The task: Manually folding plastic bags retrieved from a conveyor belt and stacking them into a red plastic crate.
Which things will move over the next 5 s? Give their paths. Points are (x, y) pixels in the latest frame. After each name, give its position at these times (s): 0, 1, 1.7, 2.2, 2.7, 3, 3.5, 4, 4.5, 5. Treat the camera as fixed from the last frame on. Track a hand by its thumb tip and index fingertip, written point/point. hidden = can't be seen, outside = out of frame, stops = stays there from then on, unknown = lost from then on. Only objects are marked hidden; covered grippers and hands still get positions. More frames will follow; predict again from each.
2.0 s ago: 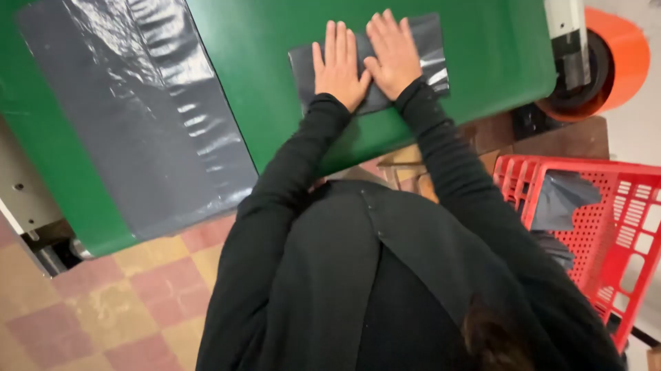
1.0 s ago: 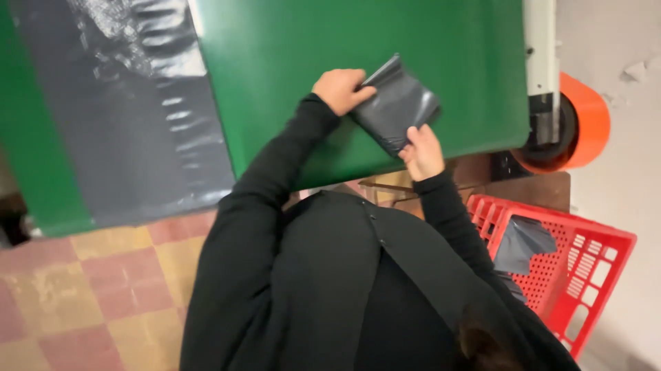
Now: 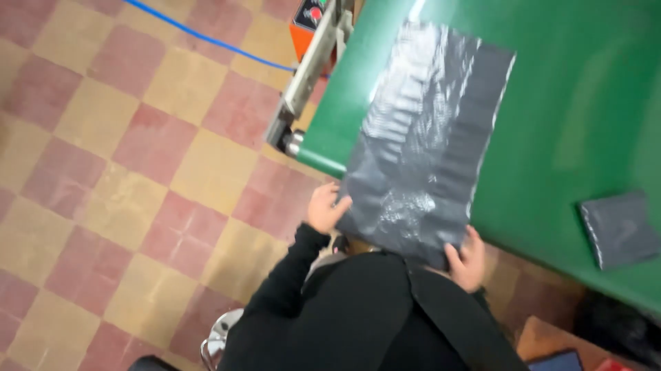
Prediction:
gray plastic bag: (620, 229) (620, 229) (620, 229) (620, 229) (620, 229) (614, 232) (604, 236) (596, 241) outside outside
gray plastic bag: (426, 144) (426, 116) (423, 136) (432, 136) (433, 152) (438, 154) (587, 228) (583, 222) (651, 315) outside
left hand: (349, 200)/(340, 200) (399, 77)/(397, 77) (363, 85)/(385, 104) (382, 151)/(380, 148) (425, 123)/(403, 138) (438, 135)/(428, 124) (617, 207)/(607, 189) (597, 214)/(591, 187) outside outside
right hand: (448, 248)/(466, 229) (478, 88)/(498, 65) (471, 155)/(472, 146) (424, 167)/(424, 143) (442, 174)/(440, 178) (444, 171)/(441, 174) (648, 249)/(644, 257) (626, 245)/outside outside outside

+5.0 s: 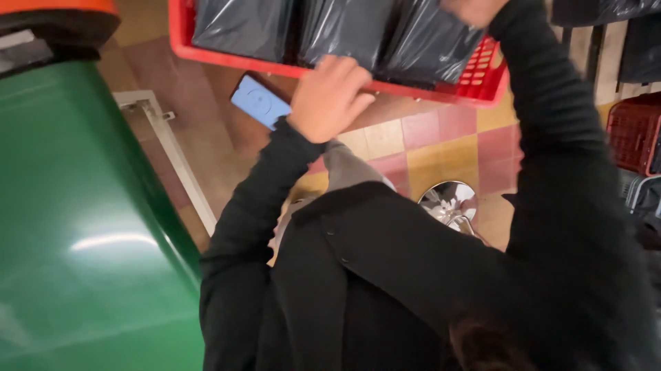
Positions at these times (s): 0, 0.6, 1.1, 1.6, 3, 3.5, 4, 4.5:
gray plastic bag: hidden (11, 292) (11, 292) (105, 306) (119, 258) (109, 300) (113, 276) (121, 286)
left hand: (370, 99)/(362, 84) (449, 79)/(442, 70) (177, 269)/(147, 279) (180, 323)/(156, 320) (104, 320)/(107, 275) (139, 317)/(127, 319) (161, 275)/(116, 292) (156, 295)/(171, 288)
right hand: (405, 22)/(405, 8) (413, 0)/outside (174, 185)/(177, 199) (176, 127)/(167, 132) unknown

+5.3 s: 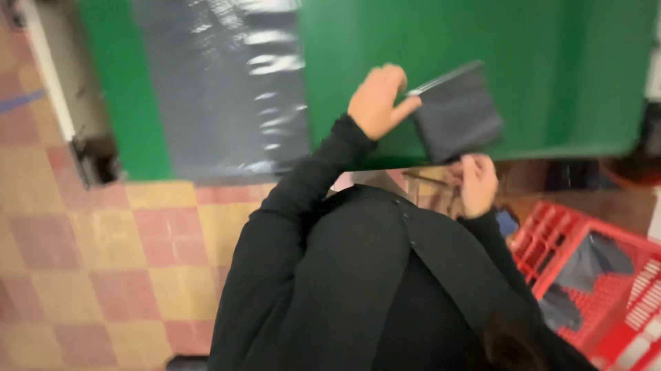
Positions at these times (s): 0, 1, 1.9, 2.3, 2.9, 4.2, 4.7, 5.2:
gray plastic bag: (456, 113) (450, 117) (450, 117) (450, 117) (450, 117) (450, 117) (439, 130) (458, 127)
gray plastic bag: (227, 82) (209, 110) (235, 28) (216, 52) (221, 61) (373, 99) (456, 113) (460, 106)
left hand: (416, 100)/(397, 89) (149, 175)/(151, 171) (178, 3)/outside (115, 15)/(177, 24) (182, 111)/(170, 93) (340, 80)/(331, 63) (467, 86)/(454, 63) (475, 100)/(479, 85)
right hand: (461, 155)/(458, 158) (338, 152)/(329, 146) outside (257, 55)/(248, 50) (275, 89)/(266, 80) (391, 111)/(408, 104) (484, 126)/(506, 126) (488, 119)/(526, 104)

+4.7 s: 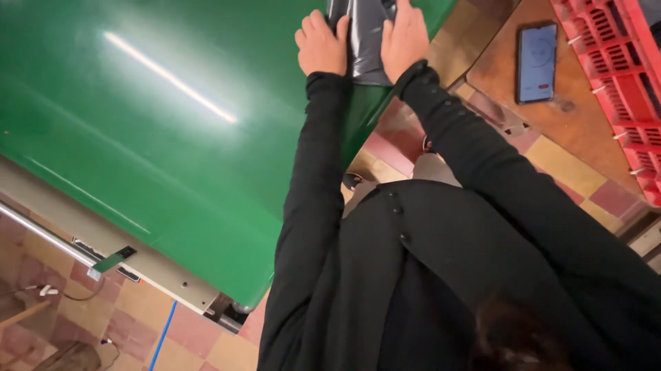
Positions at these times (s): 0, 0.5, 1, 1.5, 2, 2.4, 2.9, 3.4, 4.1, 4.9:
gray plastic bag: (368, 62) (366, 47) (633, 56) (660, 110) hidden hidden hidden hidden hidden hidden
gray plastic bag: (366, 36) (364, 31) (643, 47) outside hidden hidden hidden hidden hidden hidden
gray plastic bag: hidden hidden hidden hidden (375, 69) (358, 38) (304, 60) (289, 19) (302, 37) (316, 50)
left hand: (346, 14)/(319, 15) (352, 17)/(339, 8) (638, 52)/(657, 25) (544, 96)/(542, 83) (384, 125)/(363, 110) (364, 114)/(362, 91) (336, 113)/(332, 103) (220, 37)/(218, 48) (231, 82)/(263, 51) (322, 70)/(276, 54)
right hand: (388, 19)/outside (375, 15)/outside (649, 52)/outside outside (582, 66)/(565, 61) (424, 39)/(408, 41) outside outside outside (306, 61)/(284, 19)

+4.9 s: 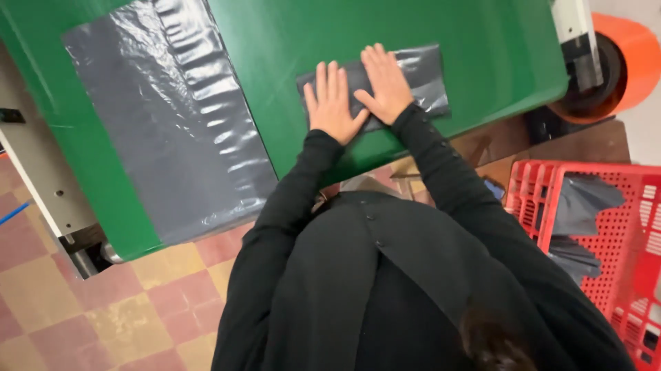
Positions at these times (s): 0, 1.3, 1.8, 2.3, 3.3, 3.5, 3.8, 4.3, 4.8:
gray plastic bag: (374, 91) (395, 96) (389, 107) stops
gray plastic bag: (170, 118) (170, 118) (190, 168) (154, 184) (178, 100) (180, 101) (170, 134) (169, 147) (225, 141)
left hand: (365, 107)/(340, 67) (367, 105)/(345, 106) (196, 228)/(187, 219) (126, 250)/(136, 244) (120, 98)/(95, 87) (147, 94)/(154, 89) (98, 119)/(151, 113) (173, 189)/(161, 180) (193, 125)/(214, 148)
right hand: (358, 91)/(368, 49) (430, 125)/(436, 122) (286, 203)/(284, 202) (310, 151)/(292, 158) (218, 41)/(216, 12) (211, 32)/(210, 16) (212, 109)/(203, 107) (238, 157)/(220, 147) (252, 177)/(243, 166)

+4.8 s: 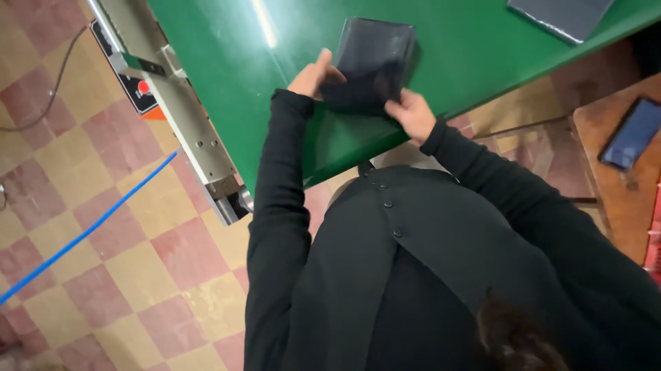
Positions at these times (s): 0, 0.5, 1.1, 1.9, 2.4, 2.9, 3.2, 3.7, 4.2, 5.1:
gray plastic bag: (563, 15) (563, 15) (543, 17) outside outside outside hidden hidden hidden hidden
gray plastic bag: (370, 66) (403, 57) outside outside outside outside outside outside outside hidden
left hand: (331, 57)/(345, 85) (381, 47)/(368, 42) outside outside outside outside (556, 119)/(587, 77) (541, 90)/(567, 58) outside outside
right hand: (384, 111)/(374, 101) (422, 73)/(426, 66) outside outside unknown

